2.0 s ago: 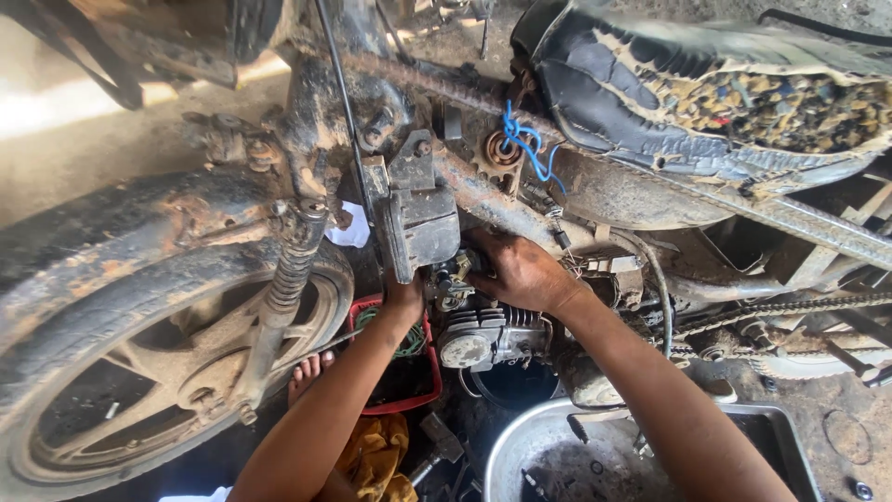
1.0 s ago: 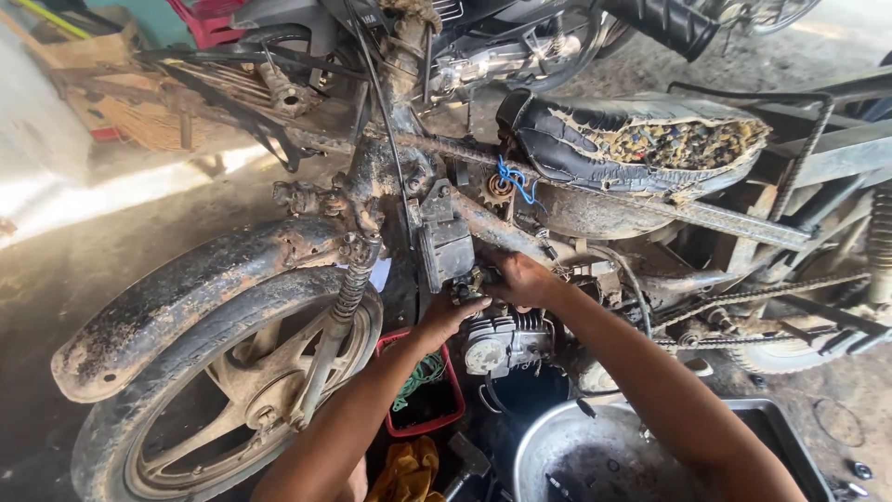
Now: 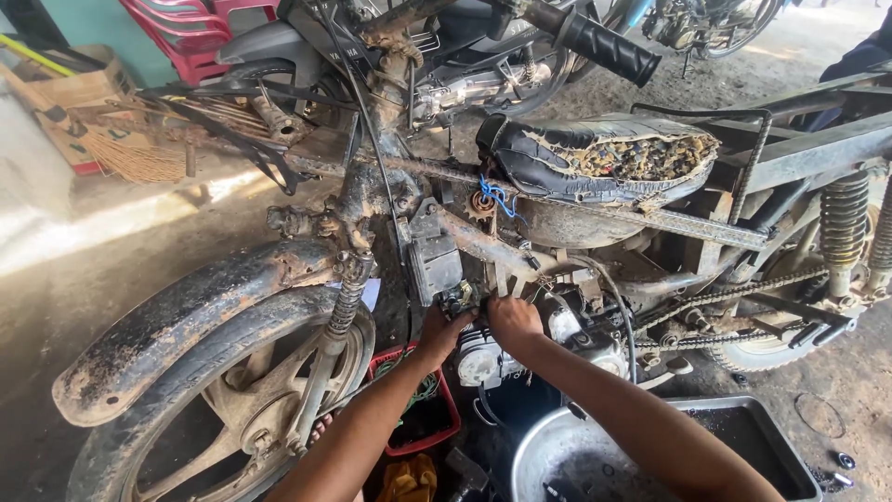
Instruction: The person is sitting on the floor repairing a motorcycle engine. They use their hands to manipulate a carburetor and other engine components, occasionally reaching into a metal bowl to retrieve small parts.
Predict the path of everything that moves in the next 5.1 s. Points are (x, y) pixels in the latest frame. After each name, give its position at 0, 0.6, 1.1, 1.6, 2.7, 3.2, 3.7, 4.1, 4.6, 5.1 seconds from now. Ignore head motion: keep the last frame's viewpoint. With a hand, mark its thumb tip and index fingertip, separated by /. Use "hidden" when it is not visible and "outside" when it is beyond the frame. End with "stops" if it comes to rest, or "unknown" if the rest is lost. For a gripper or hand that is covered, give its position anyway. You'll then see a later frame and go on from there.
right hand: (497, 314)/(499, 313) (493, 312)/(495, 314) (493, 313)/(496, 317) (493, 318)/(493, 314) (492, 314)/(494, 314) (492, 304)/(497, 307) (503, 312)/(495, 307) (512, 321)/(499, 317) (487, 332)/(480, 330) (457, 339)/(464, 334)

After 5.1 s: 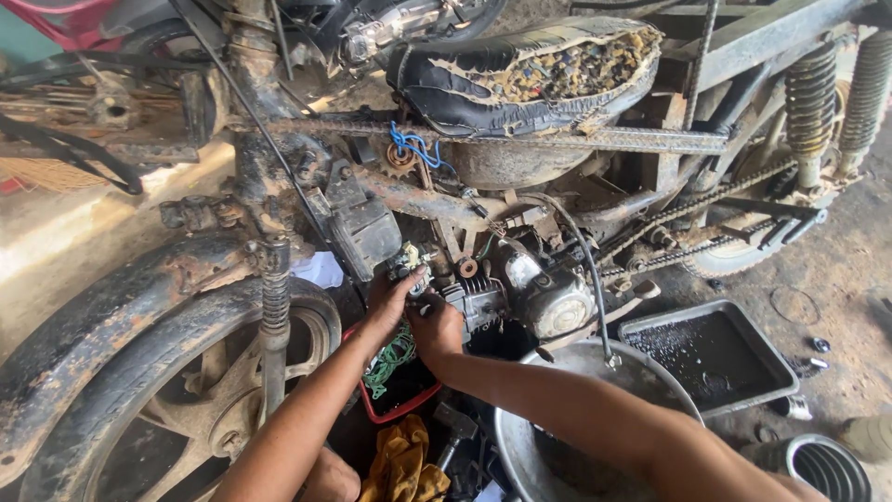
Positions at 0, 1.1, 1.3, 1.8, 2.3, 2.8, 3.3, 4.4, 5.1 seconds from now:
right hand: (407, 308)/(416, 299) (401, 337)/(404, 331) (406, 332)/(405, 327) (454, 325)/(412, 330) (472, 322)/(404, 333) (436, 356)/(398, 339) (443, 388)/(438, 388) (461, 294)/(463, 298) (439, 263)/(442, 255)

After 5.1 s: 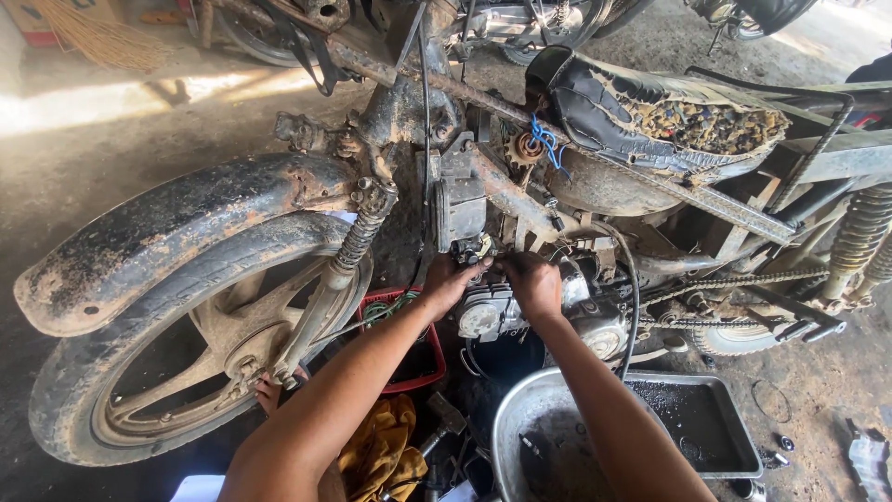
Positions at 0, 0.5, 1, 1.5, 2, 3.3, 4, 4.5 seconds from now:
right hand: (502, 263)/(506, 257) (499, 261)/(505, 257) (499, 259)/(503, 256) (509, 267)/(520, 287) (499, 264)/(509, 270) stops

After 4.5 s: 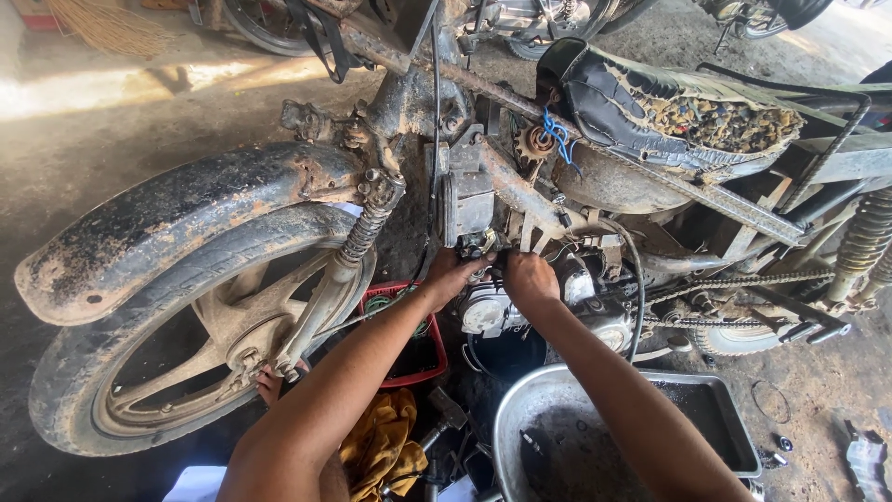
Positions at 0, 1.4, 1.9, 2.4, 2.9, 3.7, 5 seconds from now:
small metal carburetor: (477, 247) (477, 246) (478, 252) (477, 261) (477, 261) (462, 263) (460, 265)
left hand: (494, 259)/(485, 257) (494, 258)/(487, 247) (494, 273)/(481, 257) (472, 312)/(455, 295) (469, 353)/(467, 353) (437, 273)/(426, 261) (450, 278)/(441, 265)
right hand: (512, 266)/(515, 272) (511, 265)/(515, 270) (512, 291)/(513, 295) (486, 343)/(468, 348) (485, 332)/(472, 336) (487, 266)/(487, 223) (489, 256)/(493, 217)

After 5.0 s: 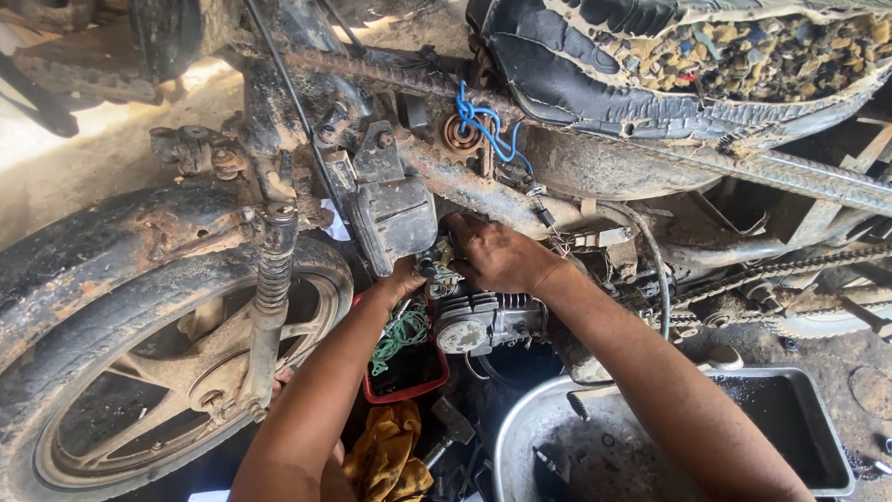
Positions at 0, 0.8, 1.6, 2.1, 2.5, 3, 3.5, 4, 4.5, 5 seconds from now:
left hand: (442, 272)/(436, 253) (441, 272)/(438, 266) (437, 271)/(434, 262) (437, 270)/(434, 261) (438, 272)/(437, 263) (439, 271)/(439, 261) (440, 269)/(440, 258) (434, 280)/(436, 263) (412, 305)/(424, 309) (420, 435)/(421, 423)
right hand: (458, 263)/(457, 213) (458, 265)/(449, 212) (458, 266)/(450, 213) (458, 269)/(451, 211) (457, 267)/(449, 210) (458, 270)/(450, 211) (458, 268)/(449, 212) (457, 268)/(449, 217) (471, 394)/(461, 377) outside

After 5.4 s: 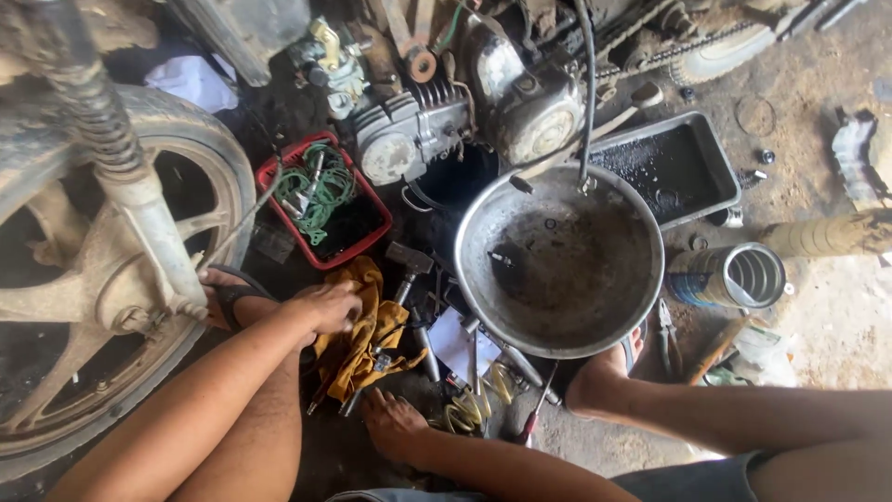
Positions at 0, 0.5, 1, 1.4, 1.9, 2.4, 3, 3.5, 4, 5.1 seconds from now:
yellow rag: (360, 332) (349, 355) (349, 355) (344, 362) (329, 338) stops
small metal wrench: hidden hidden hidden hidden (381, 281) (405, 74) (391, 113) (398, 90) (384, 99) (372, 103)
left hand: (350, 329)/(357, 315) (331, 352)/(337, 328) (338, 355)/(343, 334) (336, 358)/(343, 334) (347, 239)/(340, 226) (347, 130)/(344, 57) (343, 133)/(360, 87) (346, 133)/(356, 79) (347, 134)/(356, 78) (346, 126)/(355, 69)
right hand: (372, 433)/(362, 407) (419, 419)/(404, 397) (428, 432)/(428, 431) (420, 434)/(421, 431) (397, 278)/(397, 270) (439, 73)/(433, 78) (403, 130)/(406, 125) (434, 90)/(423, 92) (428, 108)/(414, 101) (375, 136)/(371, 125)

